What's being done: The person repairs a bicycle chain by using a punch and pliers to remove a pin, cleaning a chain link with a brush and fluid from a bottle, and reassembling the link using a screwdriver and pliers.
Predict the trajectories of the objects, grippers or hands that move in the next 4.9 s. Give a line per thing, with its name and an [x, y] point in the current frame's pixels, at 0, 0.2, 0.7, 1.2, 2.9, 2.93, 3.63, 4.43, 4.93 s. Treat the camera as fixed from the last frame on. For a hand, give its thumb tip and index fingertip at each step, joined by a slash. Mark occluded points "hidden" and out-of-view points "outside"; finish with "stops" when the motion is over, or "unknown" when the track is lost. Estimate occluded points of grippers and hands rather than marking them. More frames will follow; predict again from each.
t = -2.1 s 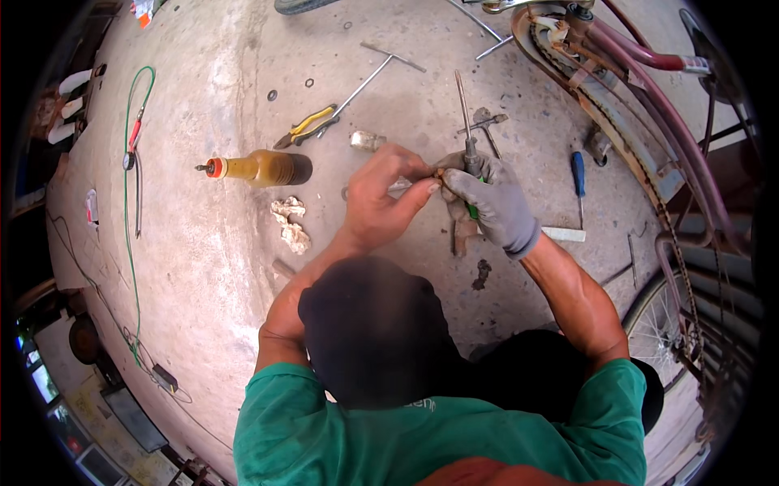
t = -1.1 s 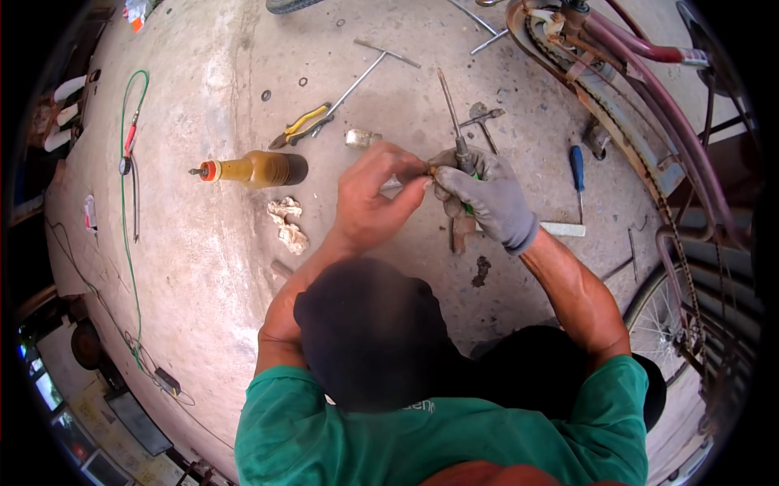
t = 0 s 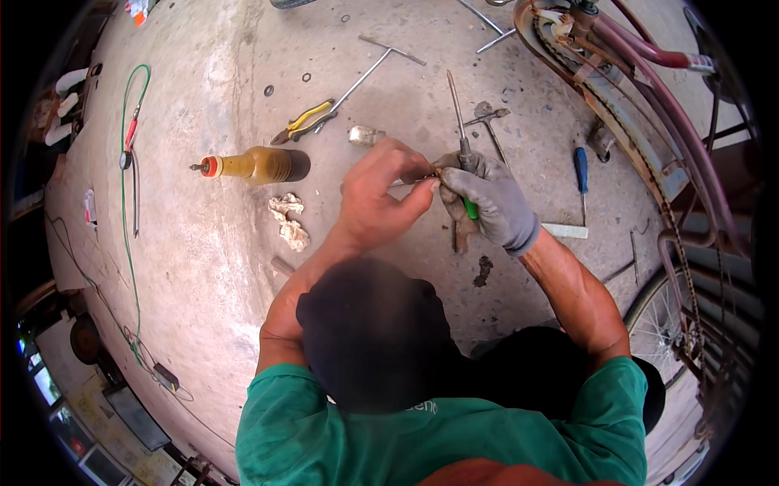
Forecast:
green-handled screwdriver: [465, 151] [465, 151] [465, 152] [467, 152] [481, 137] [483, 136] [509, 118] [499, 120] [488, 127]
yellow-handled pliers: [304, 123] [304, 123] [304, 123] [304, 123] [299, 124] [301, 124] [371, 173] [411, 161] [411, 171]
small rusty metal ring part: [437, 173] [437, 173] [438, 174] [440, 174] [452, 159] [454, 158] [475, 125] [470, 128] [462, 138]
left hand: [428, 181]/[421, 170] [429, 181]/[423, 170] [424, 183]/[427, 172] [429, 182]/[430, 171] [325, 113]/[323, 119] [323, 113]/[323, 121] [385, 191]/[393, 188] [402, 210]/[409, 159] [403, 208]/[415, 175]
right hand: [446, 170]/[435, 178] [444, 174]/[435, 178] [446, 171]/[436, 175] [448, 170]/[438, 178] [460, 160]/[447, 158] [460, 159]/[448, 157] [483, 127]/[467, 127] [483, 127]/[467, 136] [475, 138]/[459, 152]

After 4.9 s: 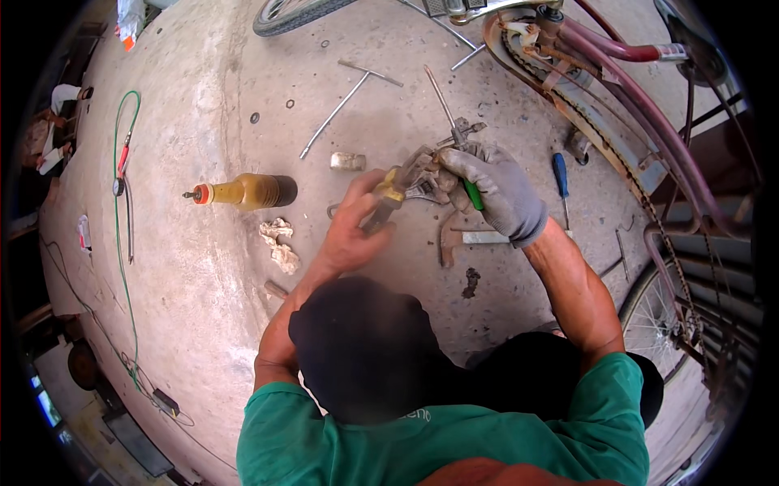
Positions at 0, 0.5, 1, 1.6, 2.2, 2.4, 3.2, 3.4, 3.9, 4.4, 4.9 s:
green-handled screwdriver: [460, 143] [456, 142] [457, 146] [445, 166] [448, 173] stops
yellow-handled pliers: [392, 191] [392, 191] [380, 172] [367, 173] [368, 177] [366, 179] [365, 182] stops
small rusty metal ring part: [436, 156] [432, 155] [394, 125] [373, 126] [376, 130] [379, 133] [382, 140] [383, 137] [384, 140] stops
left hand: [386, 226]/[395, 194] [387, 226]/[394, 195] [387, 219]/[390, 181] [376, 217]/[382, 175] [377, 224]/[382, 177] [378, 220]/[373, 177] [376, 221]/[369, 181] [377, 220]/[368, 179] [375, 221]/[368, 181] stops
right hand: [448, 155]/[435, 169] [443, 155]/[440, 173] [455, 158]/[436, 161] [467, 181]/[443, 160] [472, 177]/[445, 171] [463, 183]/[443, 169] [461, 187]/[457, 157] [464, 183]/[460, 155] [463, 183]/[458, 167] [463, 179]/[463, 166] [457, 188]/[455, 172]

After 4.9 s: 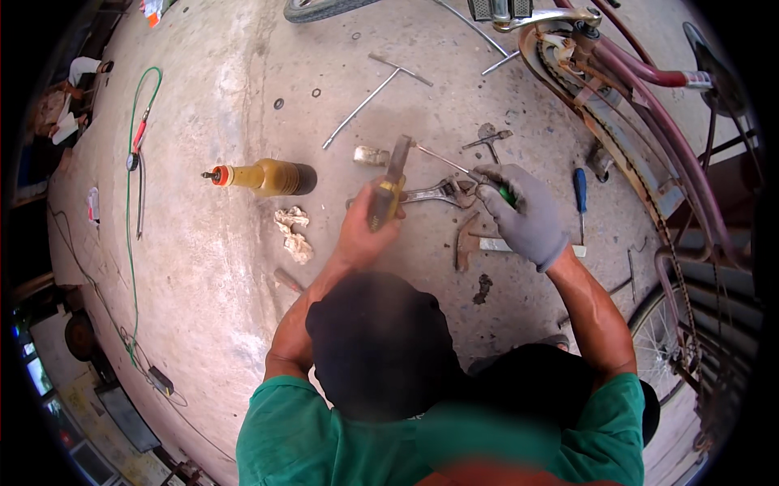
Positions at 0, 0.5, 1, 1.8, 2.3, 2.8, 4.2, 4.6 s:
green-handled screwdriver: [478, 177] [475, 187] [482, 201] [484, 210] [490, 215] [506, 203] [492, 216] [490, 214]
yellow-handled pliers: [391, 182] [392, 184] [396, 194] [398, 202] [402, 211] [415, 205] [404, 200] [405, 193]
small rusty metal ring part: [413, 143] [415, 144] [422, 156] [427, 166] [445, 210] [473, 205] [437, 168] [437, 159]
right hand: [484, 193]/[483, 178] [480, 194]/[473, 195] [496, 197]/[475, 217] [497, 202]/[480, 233] [498, 224]/[487, 214] [507, 208]/[494, 196] [498, 213]/[483, 238] [508, 210]/[468, 220]

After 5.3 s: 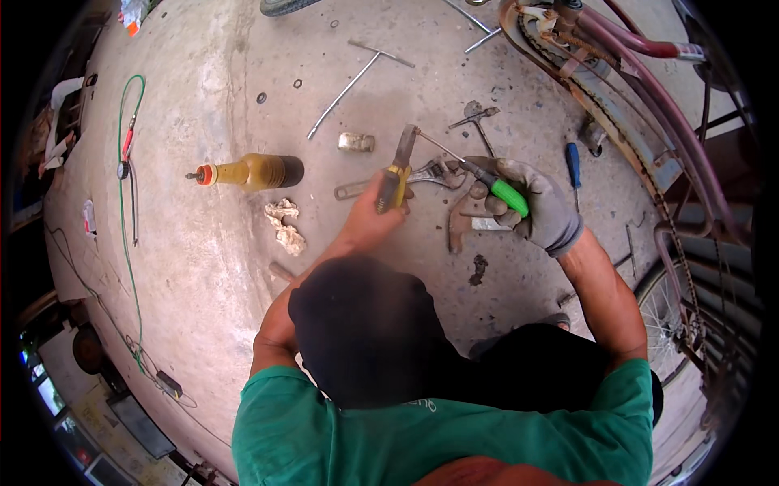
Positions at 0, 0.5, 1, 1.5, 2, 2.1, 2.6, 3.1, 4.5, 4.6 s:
green-handled screwdriver: [477, 171] [478, 185] [472, 175] [473, 169] [474, 174] [474, 174] [477, 177] [494, 172] [494, 149] [497, 152]
yellow-handled pliers: [396, 170] [400, 186] [393, 181] [395, 179] [396, 177] [396, 177] [402, 178] [405, 186] [415, 186] [416, 188]
small rusty metal ring part: [416, 131] [420, 153] [413, 146] [416, 141] [418, 140] [418, 140] [436, 145] hidden [465, 148] [468, 149]
left hand: [399, 213]/[404, 177] [397, 227]/[403, 196] [395, 221]/[397, 188] [399, 218]/[400, 184] [398, 216]/[399, 183] [398, 215]/[399, 182] [401, 214]/[403, 178] [402, 222]/[404, 192] [406, 216]/[405, 181] [407, 215]/[403, 179]
right hand: [491, 168]/[467, 167] [480, 190]/[474, 171] [485, 182]/[477, 167] [486, 178]/[485, 164] [484, 182]/[480, 169] [482, 184]/[480, 173] [479, 192]/[481, 171] [481, 184]/[479, 181] [474, 148]/[468, 142] [479, 150]/[472, 143]

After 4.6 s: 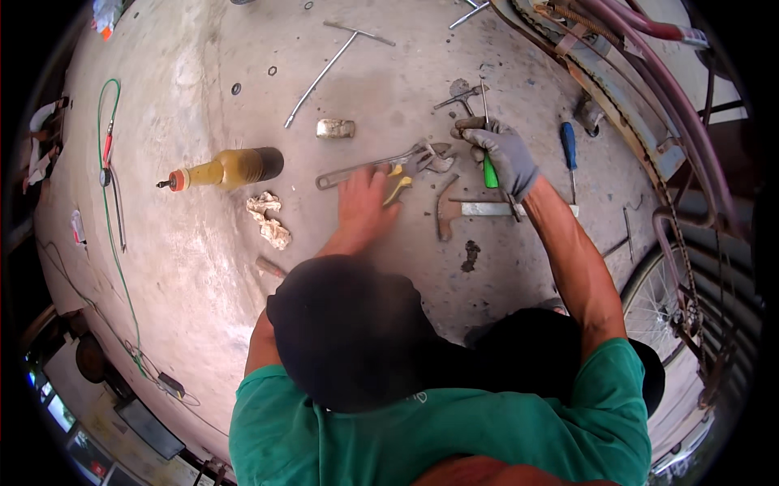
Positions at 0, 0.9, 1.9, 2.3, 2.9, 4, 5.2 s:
green-handled screwdriver: [487, 134] [486, 147] [460, 158] [459, 161] [497, 141] [477, 148] [470, 148]
yellow-handled pliers: [400, 174] [412, 191] [404, 204] stops
small rusty metal ring part: [455, 131] [453, 141] [422, 159] [422, 162] [464, 135] [433, 149] [430, 154]
left hand: [393, 201]/[386, 165] [413, 205]/[417, 175] [410, 168]/[407, 156] [414, 169]/[416, 155] [419, 153]/[420, 142] [418, 158]/[416, 144] [422, 168]/[414, 149]
right hand: [467, 132]/[459, 124] [464, 144]/[455, 134] [433, 161]/[422, 160] [430, 166]/[420, 169] [468, 137]/[454, 137] [445, 152]/[435, 149] [439, 154]/[426, 157]

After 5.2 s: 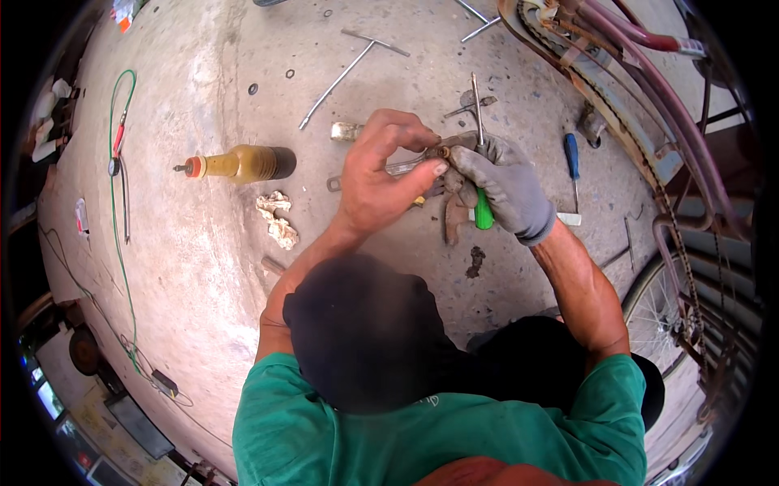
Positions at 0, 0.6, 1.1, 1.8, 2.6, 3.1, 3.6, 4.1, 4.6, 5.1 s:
left hand: [436, 165]/[430, 146] [429, 170]/[434, 151] [425, 168]/[434, 154] [424, 166]/[429, 147] [418, 167]/[430, 153] [417, 171]/[426, 148] [423, 170]/[423, 150] [429, 168]/[431, 150] stops

